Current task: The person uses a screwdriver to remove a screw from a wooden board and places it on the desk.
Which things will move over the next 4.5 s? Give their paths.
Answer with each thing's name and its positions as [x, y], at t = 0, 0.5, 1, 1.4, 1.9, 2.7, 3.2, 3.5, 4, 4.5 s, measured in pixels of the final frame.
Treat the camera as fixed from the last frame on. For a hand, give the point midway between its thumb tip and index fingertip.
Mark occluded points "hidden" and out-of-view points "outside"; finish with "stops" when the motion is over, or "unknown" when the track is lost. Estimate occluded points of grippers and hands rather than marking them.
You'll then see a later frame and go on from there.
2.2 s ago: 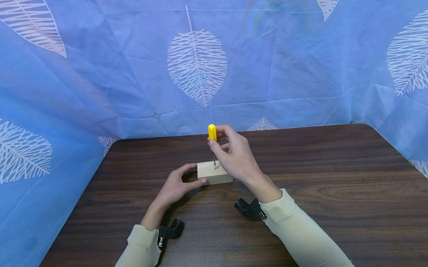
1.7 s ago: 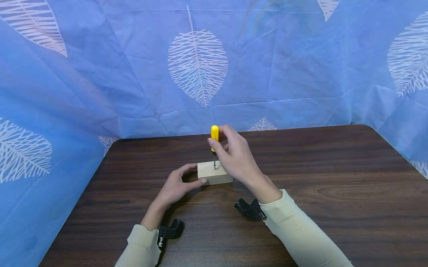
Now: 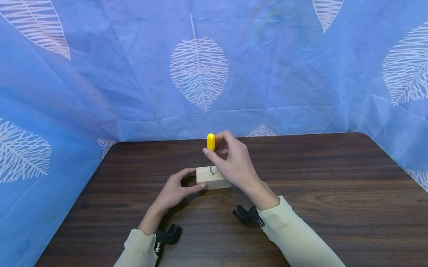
yellow-handled screwdriver: [211, 151] [211, 151] [211, 151] [223, 145] [279, 170] [302, 196] [301, 195] [301, 195] [301, 195] hidden
small metal screw: [212, 172] [212, 172] [212, 172] [212, 172] [212, 172] [212, 172] [212, 172] [212, 171] [217, 160] [261, 170]
right hand: [212, 147] [211, 145] [211, 145] [228, 135] [281, 157] [304, 175] [233, 171] [216, 172] [222, 162] [264, 172]

